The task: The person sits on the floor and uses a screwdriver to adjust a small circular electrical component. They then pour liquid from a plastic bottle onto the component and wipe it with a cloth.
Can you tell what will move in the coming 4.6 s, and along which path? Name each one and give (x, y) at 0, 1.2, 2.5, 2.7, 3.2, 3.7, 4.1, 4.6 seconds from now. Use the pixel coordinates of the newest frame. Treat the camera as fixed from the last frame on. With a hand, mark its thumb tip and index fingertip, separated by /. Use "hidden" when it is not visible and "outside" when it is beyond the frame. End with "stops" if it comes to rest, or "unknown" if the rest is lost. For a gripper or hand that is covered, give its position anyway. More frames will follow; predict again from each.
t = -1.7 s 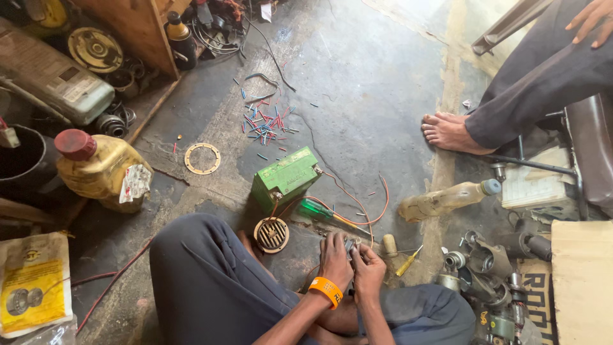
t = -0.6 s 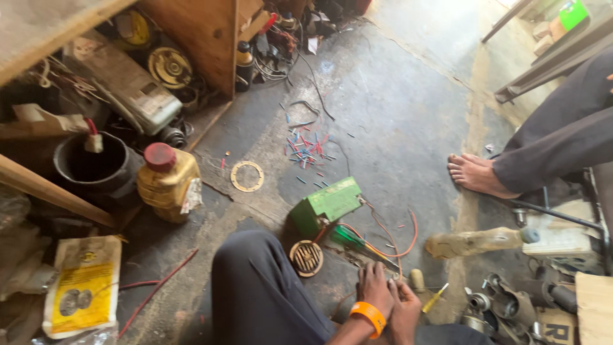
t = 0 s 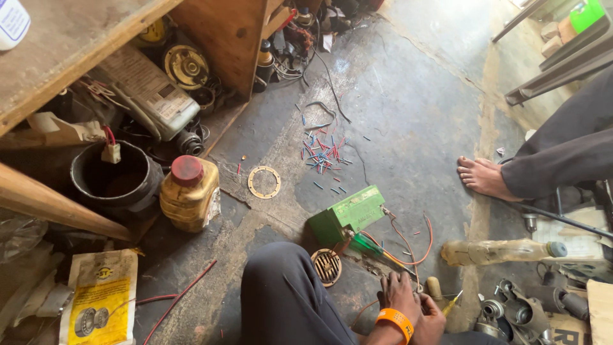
black round horn body: hidden (413, 305) hidden hidden hidden (398, 309) (366, 291) (374, 307)
small metal spanner: hidden hidden hidden hidden hidden hidden (396, 293) (407, 309)
left hand: (416, 296)/(408, 281) (414, 302)/(406, 285) (401, 302)/(397, 284) (400, 302)/(396, 284) (398, 303)/(393, 284) (390, 300)/(386, 280) (369, 272)/(364, 275) (370, 284)/(378, 287)
right hand: (413, 291)/(411, 289) (407, 299)/(406, 293) (483, 175)/(462, 195) (555, 223)/(527, 238) outside outside (402, 301)/(395, 300) (405, 307)/(404, 297)

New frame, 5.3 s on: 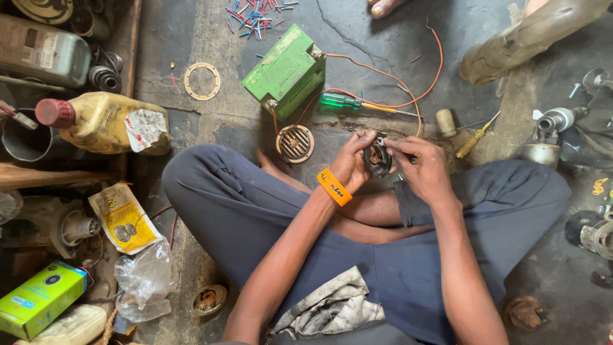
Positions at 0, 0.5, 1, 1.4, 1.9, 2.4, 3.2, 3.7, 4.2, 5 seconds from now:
black round horn body: (377, 157) (379, 151) (382, 140) (388, 132) (386, 143) (383, 143) (383, 146) (380, 148) (379, 150) (363, 143)
small metal spanner: (396, 152) (398, 159) (406, 147) (423, 134) (418, 144) (414, 145) (415, 146) (414, 149) (412, 150) (436, 140)
left hand: (370, 135)/(369, 134) (375, 132)/(376, 131) (396, 140)/(392, 131) (397, 134)/(394, 125) (398, 139)/(394, 132) (395, 141)/(389, 134) (384, 136)/(387, 136) (382, 137)/(385, 138) (382, 137)/(385, 139) (354, 120)/(363, 123)
right hand: (389, 151)/(384, 138) (392, 152)/(387, 144) (400, 143)/(396, 138) (398, 134)/(395, 138) (398, 142)/(393, 143) (395, 144)/(394, 140) (388, 151)/(395, 143) (387, 152)/(395, 144) (389, 153)/(398, 144) (436, 134)/(438, 120)

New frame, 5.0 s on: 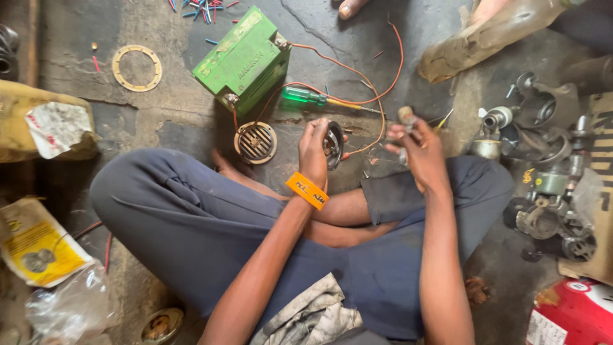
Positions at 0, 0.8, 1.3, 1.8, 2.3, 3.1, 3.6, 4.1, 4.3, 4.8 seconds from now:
black round horn body: (332, 145) (284, 128) (268, 126) (279, 128) (300, 132) (293, 130) (302, 129) (380, 212) (362, 228) (353, 199)
small metal spanner: (406, 142) (367, 141) stops
left hand: (322, 121)/(331, 123) (257, 103)/(277, 97) (241, 101)/(264, 97) (249, 102)/(273, 101) (265, 104)/(298, 110) (259, 108)/(278, 104) (268, 108)/(291, 108) (379, 182)/(380, 181) (344, 213)/(332, 191) (232, 190)/(182, 170)
right hand: (401, 134)/(401, 119) (405, 190)/(409, 181) (370, 162)/(371, 166) (353, 152)/(353, 148) (350, 160)/(346, 154) (386, 159)/(385, 150) (470, 194)/(510, 182) (419, 211)/(396, 181) (376, 195)/(343, 197) (373, 199)/(356, 169)

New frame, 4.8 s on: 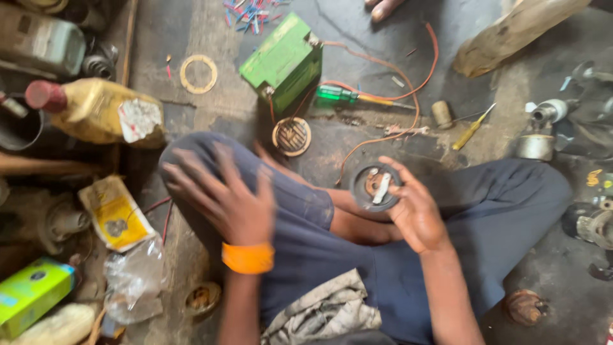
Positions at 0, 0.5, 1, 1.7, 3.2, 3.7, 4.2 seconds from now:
black round horn body: (376, 186) (326, 151) (298, 138) (313, 168) (339, 182) stops
green-handled screwdriver with yellow sleeve: (359, 97) (359, 97) (365, 98) (410, 187) (417, 251) (419, 249) (415, 258)
left hand: (263, 168)/(223, 145) (340, 153)/(334, 133) (277, 121)/(306, 107) (334, 179)/(312, 147) (333, 170)/(336, 177) (339, 176)/(337, 175) (352, 184)/(349, 173)
right hand: (396, 185)/(381, 158) (381, 142)/(360, 139) (333, 86)/(336, 89) (400, 225)/(410, 189) (429, 278)/(420, 252) (429, 277)/(420, 251) (434, 279)/(411, 258)

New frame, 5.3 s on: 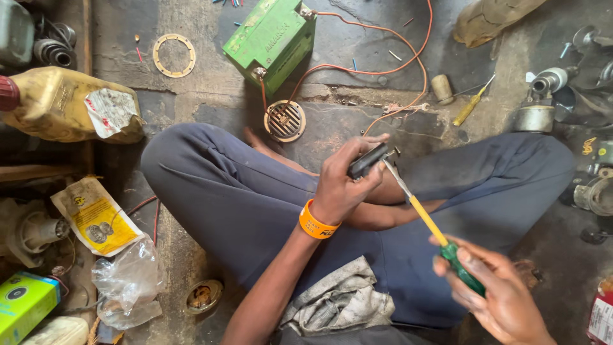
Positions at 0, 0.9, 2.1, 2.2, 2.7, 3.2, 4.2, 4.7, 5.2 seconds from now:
black round horn body: (368, 160) (368, 160) (355, 146) (345, 138) (340, 148) (339, 132) (339, 134) (339, 134) (339, 141)
green-handled screwdriver with yellow sleeve: (438, 235) (455, 229) (439, 210) (432, 203) (443, 209) (438, 216) (437, 216) (438, 216) (441, 210)
left hand: (380, 165)/(373, 155) (377, 166)/(374, 150) (371, 149)/(370, 126) (366, 150)/(364, 122) (353, 169)/(344, 137) (351, 140)/(350, 121) (351, 142)/(347, 120) (353, 141)/(348, 121) (352, 146)/(345, 126)
right hand: (464, 251)/(449, 229) (482, 255)/(478, 228) (479, 236)/(437, 215) (452, 239)/(431, 212) (458, 229)/(442, 209) (459, 248)/(445, 216) (452, 248)/(444, 216) (454, 250)/(444, 219) (451, 236)/(460, 215)

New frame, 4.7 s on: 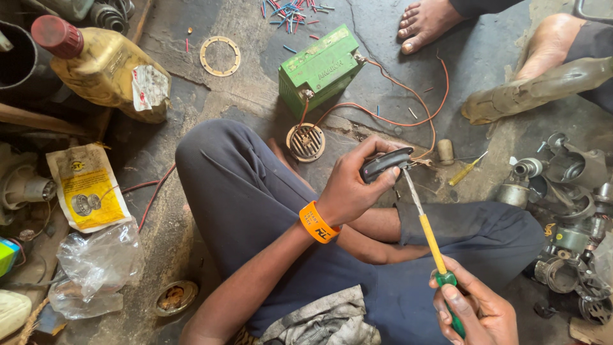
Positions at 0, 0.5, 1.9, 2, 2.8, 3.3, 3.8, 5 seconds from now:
black round horn body: (386, 164) (385, 169) (400, 183) (400, 184) (413, 202) (415, 206) (383, 165) (387, 184)
green-handled screwdriver with yellow sleeve: (438, 260) (445, 254) (433, 258) (433, 257) (434, 264) (443, 259) (403, 247) (420, 260)
left hand: (397, 172)/(396, 154) (395, 176)/(395, 158) (404, 195)/(403, 176) (404, 196)/(404, 177) (412, 235)/(425, 186) (414, 238)/(422, 197) (389, 162)/(392, 154) (395, 180)/(394, 171)
right hand: (450, 293)/(442, 263) (451, 278)/(461, 261) (426, 263)/(426, 246) (431, 262)/(421, 246) (436, 265)/(423, 253) (437, 265)/(439, 253) (408, 246)/(387, 235) (428, 281)/(420, 255)

